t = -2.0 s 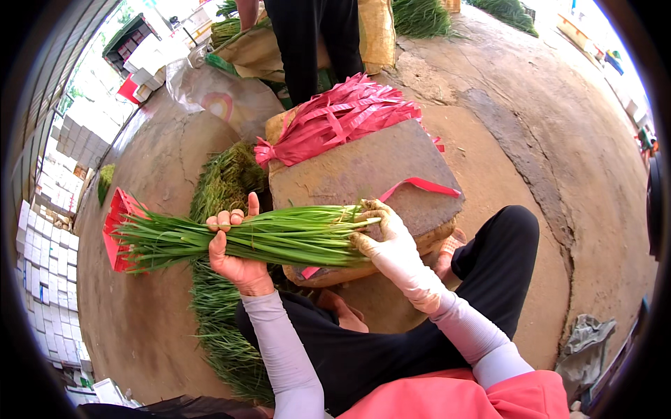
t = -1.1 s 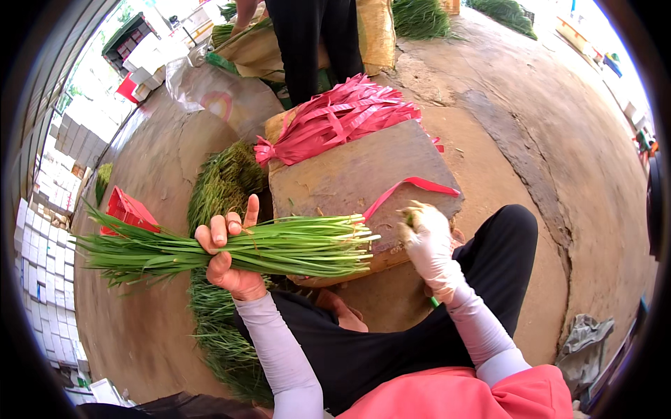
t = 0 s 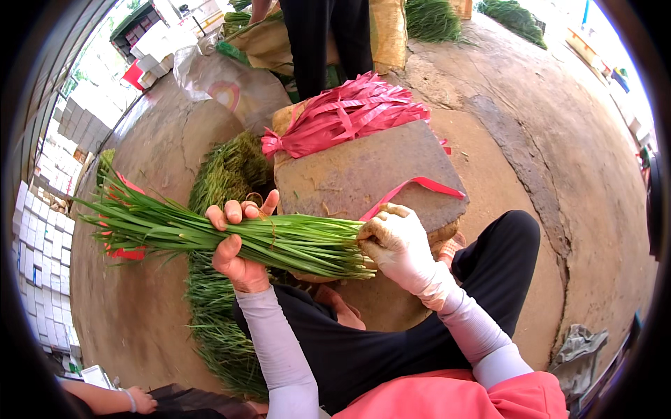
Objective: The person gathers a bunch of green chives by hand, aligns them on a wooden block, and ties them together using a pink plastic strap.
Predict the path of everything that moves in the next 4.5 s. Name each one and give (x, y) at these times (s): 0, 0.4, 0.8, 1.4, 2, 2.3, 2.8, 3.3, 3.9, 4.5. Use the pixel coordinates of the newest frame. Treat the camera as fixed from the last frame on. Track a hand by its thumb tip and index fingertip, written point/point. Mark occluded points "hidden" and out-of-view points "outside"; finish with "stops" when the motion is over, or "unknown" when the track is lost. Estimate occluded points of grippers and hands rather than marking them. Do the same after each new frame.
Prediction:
bunch of green chives: (233, 235) (249, 226) (248, 228) (242, 229) (239, 231) (237, 231) (247, 228) (244, 229) (245, 217) (251, 224)
left hand: (239, 237)/(222, 230) (260, 226)/(245, 213) (246, 221)/(229, 210) (238, 222)/(222, 213) (236, 226)/(221, 219) (222, 224)/(205, 215) (246, 224)/(229, 214) (238, 221)/(223, 209) (285, 221)/(269, 203) (239, 212)/(228, 204)
right hand: (366, 243)/(364, 237) (393, 225)/(392, 225) (415, 233)/(408, 238) (404, 251)/(403, 254) (368, 249)/(371, 247) (410, 253)/(408, 251) (364, 236)/(367, 236) (403, 256)/(399, 253) (325, 208)/(325, 213) (443, 250)/(437, 252)

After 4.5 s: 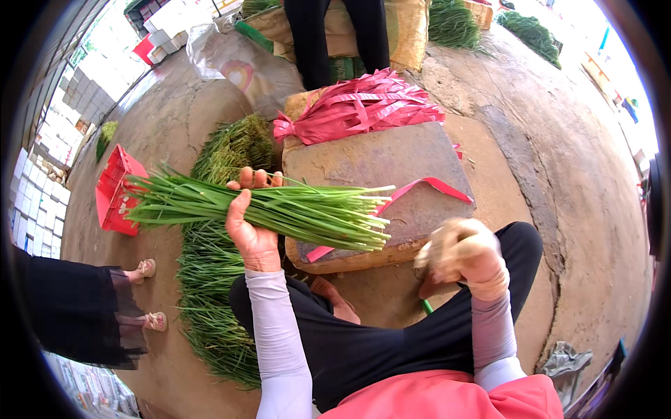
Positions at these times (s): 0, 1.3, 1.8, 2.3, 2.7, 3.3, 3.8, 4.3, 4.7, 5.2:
bunch of green chives: (257, 207) (194, 238) (162, 284) (166, 260) (151, 279) (220, 236) (234, 240) (204, 249) (211, 248) (225, 239)
left hand: (246, 193)/(235, 184) (164, 251)/(168, 248) (145, 299)/(148, 291) (145, 273)/(147, 265) (133, 280)/(136, 279) (202, 222)/(210, 223) (218, 222)/(227, 223) (177, 251)/(181, 249) (187, 241)/(193, 240) (198, 229)/(204, 227)
right hand: (455, 251)/(448, 253) (368, 275)/(369, 276) (370, 273)/(367, 278) (370, 272)/(368, 277) (369, 274)/(366, 274) (371, 252)/(368, 234) (377, 253)/(372, 222) (429, 143)/(433, 125) (335, 184)/(333, 155) (314, 242)/(297, 245)

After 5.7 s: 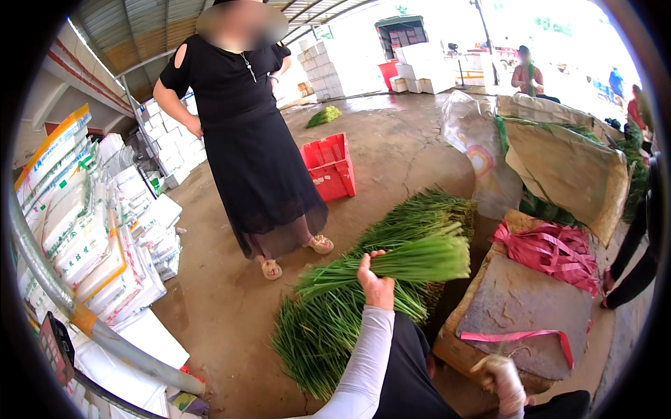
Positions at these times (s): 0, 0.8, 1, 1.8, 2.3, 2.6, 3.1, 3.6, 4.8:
bunch of green chives: (386, 265) (369, 256) (371, 255) (399, 253) (399, 252) (377, 267) (379, 266) (419, 264) (422, 260)
single pink plastic strap: (518, 335) (518, 335) (518, 335) (518, 335) (518, 335) (518, 335) (518, 335) (526, 324) (531, 293)
left hand: (363, 254)/(371, 254) (346, 250)/(355, 248) (347, 249)/(356, 246) (370, 241)/(376, 239) (372, 239)/(378, 239) (358, 255)/(363, 256) (353, 255)/(359, 256) (392, 242)/(397, 245) (417, 242)/(418, 238)
right hand: (487, 361)/(478, 371) (465, 384)/(479, 379) (464, 387)/(477, 383) (462, 386)/(472, 386) (462, 386)/(471, 389) (466, 391)/(473, 393) (476, 384)/(480, 384) (493, 339)/(506, 320) (499, 297)/(510, 268)

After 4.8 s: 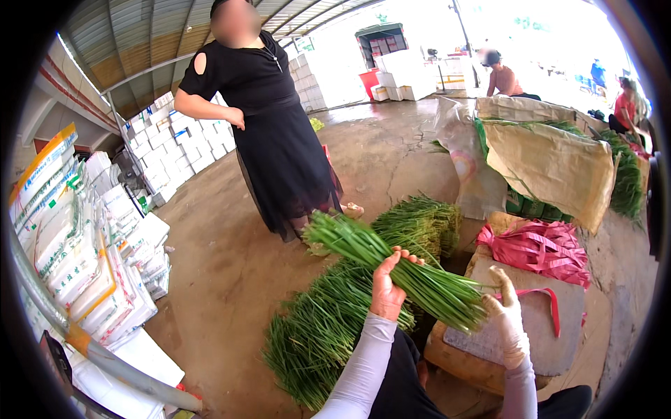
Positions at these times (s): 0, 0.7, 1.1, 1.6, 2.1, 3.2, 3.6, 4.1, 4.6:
bunch of green chives: (404, 270) (519, 236) (551, 243) (567, 324) (567, 326) (539, 308) (581, 288) (553, 276) (477, 255)
left hand: (397, 253)/(398, 249) (533, 289)/(527, 273) (557, 291)/(548, 270) (547, 301)/(536, 260) (525, 383)/(535, 361) (509, 367)/(515, 356) (520, 360)/(534, 329) (542, 322)/(544, 281) (504, 265)/(491, 231)
right hand: (485, 302)/(495, 272) (492, 322)/(524, 294) (522, 314)/(541, 294) (567, 324)/(566, 304) (561, 332)/(562, 316) (554, 325)/(541, 316) (583, 290)/(576, 278) (558, 279)/(560, 256) (537, 275)/(541, 251)

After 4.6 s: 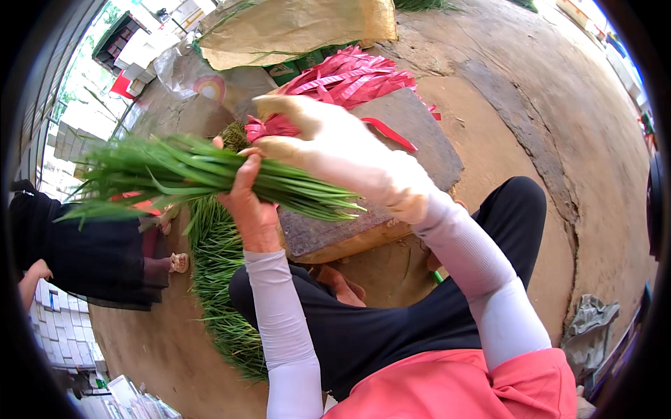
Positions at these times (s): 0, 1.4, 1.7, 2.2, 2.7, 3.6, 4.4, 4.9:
bunch of green chives: (220, 176) (236, 232) (229, 237) (224, 254) (222, 273) (219, 274) (228, 270) (218, 275)
left hand: (253, 158)/(219, 139) (182, 240)/(190, 238) (180, 246)/(186, 244) (176, 258)/(178, 257) (174, 271)/(166, 254) (183, 278)/(175, 273) (209, 268)/(199, 263) (183, 279)/(176, 274)
right hand: (264, 148)/(271, 108) (351, 211)/(347, 217) (335, 217)/(327, 203) (331, 246)/(319, 228) (321, 229)/(319, 231) (376, 228)/(370, 223) (310, 232)/(301, 196) (394, 244)/(397, 245)

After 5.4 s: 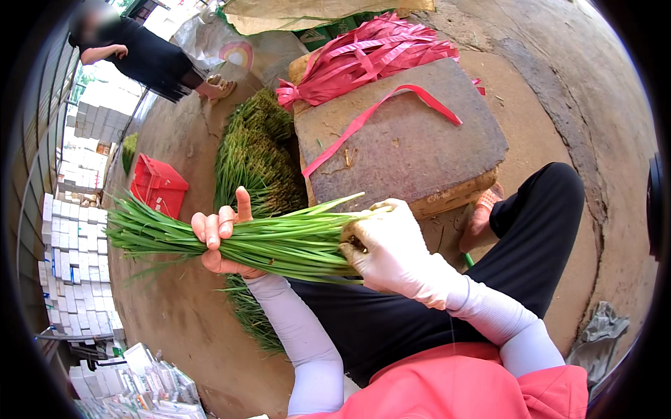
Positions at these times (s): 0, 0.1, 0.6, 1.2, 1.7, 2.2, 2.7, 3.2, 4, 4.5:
bunch of green chives: (246, 241) (246, 242) (244, 241) (247, 235) (247, 238) (264, 215) (270, 209) (271, 206) (279, 200) (284, 201)
left hand: (216, 245)/(206, 241) (216, 246)/(207, 240) (214, 244)/(203, 241) (221, 237)/(210, 228) (199, 242)/(191, 229) (216, 199)/(219, 194) (225, 201)/(221, 193) (228, 193)/(229, 183) (235, 187)/(232, 179) (247, 189)/(242, 180)
right hand: (349, 244)/(354, 244) (352, 244)/(355, 244) (364, 223)/(361, 217) (361, 225)/(363, 227) (373, 226)/(361, 214) (420, 164)/(416, 158) (392, 185)/(388, 187) (376, 199)/(367, 182) (530, 153)/(526, 142) (399, 192)/(383, 186)

